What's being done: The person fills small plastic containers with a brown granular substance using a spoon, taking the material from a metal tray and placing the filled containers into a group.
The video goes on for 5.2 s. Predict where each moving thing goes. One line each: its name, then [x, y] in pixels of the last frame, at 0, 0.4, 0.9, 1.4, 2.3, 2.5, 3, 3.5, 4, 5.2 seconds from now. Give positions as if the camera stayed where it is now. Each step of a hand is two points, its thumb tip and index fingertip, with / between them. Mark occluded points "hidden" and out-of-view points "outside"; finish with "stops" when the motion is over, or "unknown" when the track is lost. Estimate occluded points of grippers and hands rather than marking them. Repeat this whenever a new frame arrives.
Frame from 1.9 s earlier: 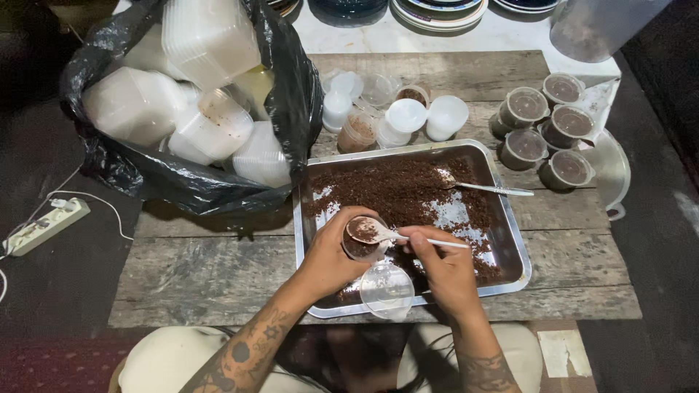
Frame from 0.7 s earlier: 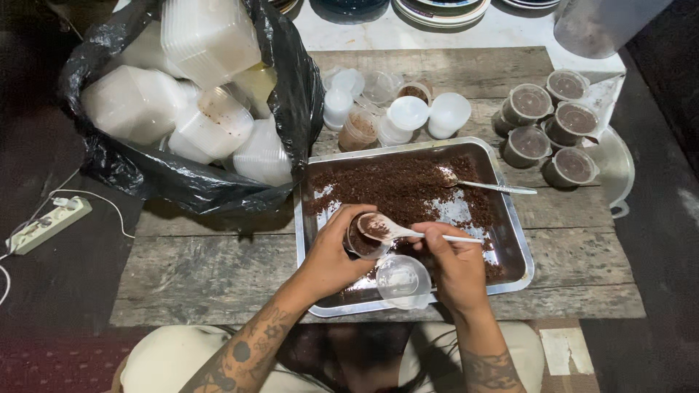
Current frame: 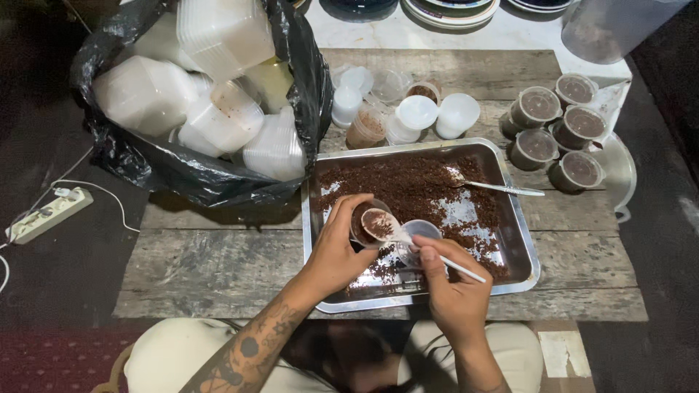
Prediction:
small clear plastic cup with hinged lid: [371, 225] [367, 228] [368, 228] [366, 224] [369, 225] [369, 225] [368, 224] [340, 200] [326, 199] [345, 202]
white plastic spoon: [421, 247] [426, 239] [404, 246] [394, 248] [400, 244] [416, 236] [414, 236] [481, 221] [398, 197] [408, 194]
left hand: [374, 244]/[373, 197] [387, 243]/[372, 201] [381, 242]/[373, 203] [378, 244]/[369, 198] [382, 244]/[370, 202] [388, 246]/[370, 201] [383, 244]/[372, 195] [359, 222]/[333, 171] [350, 224]/[318, 167] [371, 216]/[336, 174]
right hand: [425, 248]/[415, 240] [436, 244]/[426, 236] [408, 250]/[398, 239] [400, 258]/[388, 246] [407, 251]/[394, 242] [422, 241]/[409, 233] [428, 240]/[411, 234] [500, 214]/[478, 213] [394, 204]/[382, 193] [402, 197]/[397, 192]

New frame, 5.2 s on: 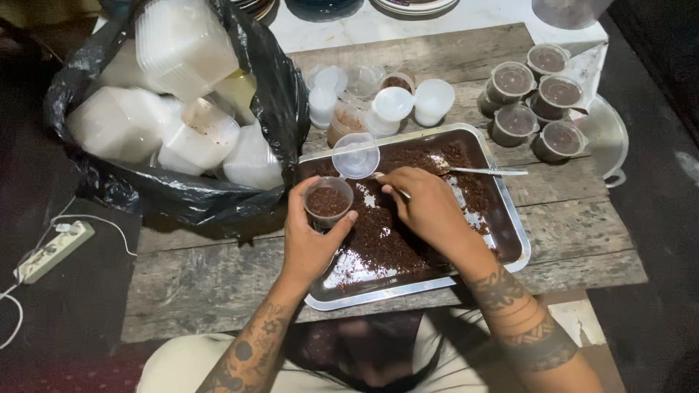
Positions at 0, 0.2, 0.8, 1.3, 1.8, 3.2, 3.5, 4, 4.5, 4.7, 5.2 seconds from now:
small clear plastic cup with hinged lid: [328, 202] [327, 202] [329, 203] [331, 203] [331, 203] [336, 206] [348, 215] [351, 215] [352, 216] [352, 215] [356, 219]
white plastic spoon: [391, 186] [381, 203] [441, 231] [432, 234] [398, 252] [466, 199] [432, 200] [445, 198] [448, 200] [448, 200] [436, 208]
left hand: [355, 213]/[316, 176] [355, 211]/[317, 177] [354, 210]/[318, 176] [358, 213]/[321, 178] [356, 210]/[321, 176] [356, 222]/[324, 177] [364, 230]/[343, 187] [362, 235]/[347, 190] [366, 235]/[348, 189] [370, 233]/[348, 188] [375, 238]/[351, 190]
right hand: [385, 190]/[380, 185] [375, 206]/[366, 205] [444, 242]/[426, 230] [426, 241]/[413, 237] [412, 258]/[385, 251] [467, 196]/[458, 197] [430, 196]/[425, 197] [452, 194]/[436, 197] [453, 194]/[441, 196] [454, 192]/[440, 194] [444, 200]/[428, 199]

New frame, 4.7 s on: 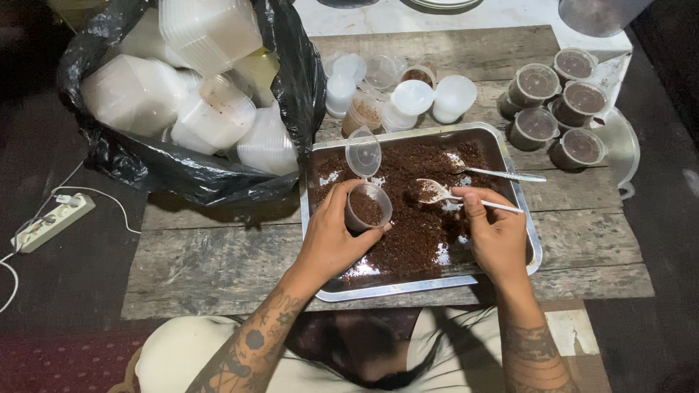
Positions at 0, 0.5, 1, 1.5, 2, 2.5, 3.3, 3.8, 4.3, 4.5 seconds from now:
white plastic spoon: [464, 200] [454, 206] [425, 216] [407, 217] [412, 217] [402, 227] [397, 223] [409, 219] stops
left hand: [384, 226]/[365, 179] [390, 233]/[368, 182] [388, 231]/[368, 181] [389, 234]/[370, 187] [390, 228]/[364, 181] [389, 240]/[368, 190] [383, 239]/[374, 195] [387, 241]/[373, 192] [387, 241]/[375, 192] [384, 247]/[374, 192]
right hand: [471, 192]/[457, 192] [464, 199]/[447, 197] [436, 209]/[420, 211] [409, 215]/[398, 213] [418, 221]/[406, 213] [408, 226]/[395, 223] [399, 221]/[390, 220] [413, 217]/[402, 215] stops

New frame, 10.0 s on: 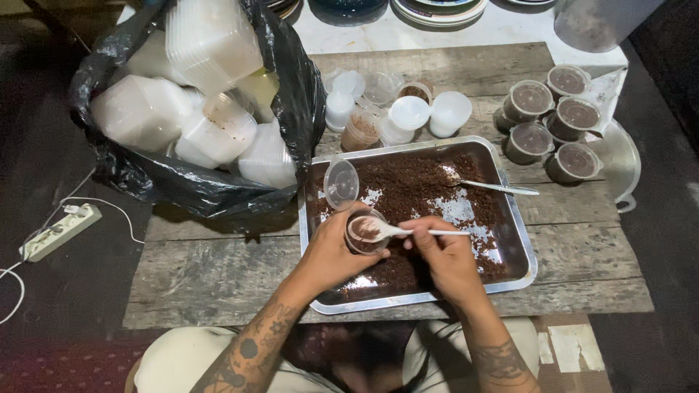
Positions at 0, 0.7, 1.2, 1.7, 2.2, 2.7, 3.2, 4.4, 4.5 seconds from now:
small clear plastic cup with hinged lid: [366, 231] [365, 223] [368, 225] [365, 224] stops
white plastic spoon: [408, 231] [452, 201] [447, 217] [410, 223] [408, 237] [404, 240] [401, 240] [419, 227] [421, 228]
left hand: [383, 256]/[370, 208] [380, 241]/[363, 198] [389, 246]/[370, 200] [386, 247]/[366, 200] [384, 250]/[365, 200] [383, 247]/[364, 198] stops
right hand: [417, 225]/[403, 226] [449, 196]/[445, 203] [459, 216]/[444, 224] [418, 218]/[405, 219] [408, 237]/[399, 229] [405, 242]/[393, 232] [400, 243]/[390, 234] [429, 229]/[413, 222] [436, 230]/[419, 222]

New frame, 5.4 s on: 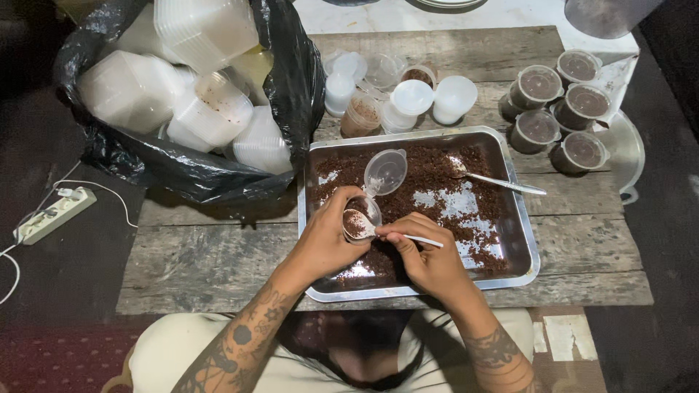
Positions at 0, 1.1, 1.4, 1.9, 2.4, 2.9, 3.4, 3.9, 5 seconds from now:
white plastic spoon: [390, 234] [419, 219] [403, 232] [392, 234] [413, 230] [399, 238] [413, 230] [418, 222] [467, 195]
left hand: [365, 239]/[365, 192] [362, 232]/[363, 181] [376, 242]/[369, 195] [370, 242]/[371, 199] [377, 241]/[357, 196] [373, 248]/[364, 194] [369, 236]/[360, 185] [378, 240]/[362, 186] [382, 241]/[365, 188]
right hand: [387, 231]/[377, 233] [427, 215]/[408, 213] [405, 233]/[392, 227] [387, 231]/[379, 233] [414, 230]/[400, 221] [390, 237]/[382, 235] [416, 229]/[400, 222] [423, 216]/[406, 215] [469, 187]/[457, 190]

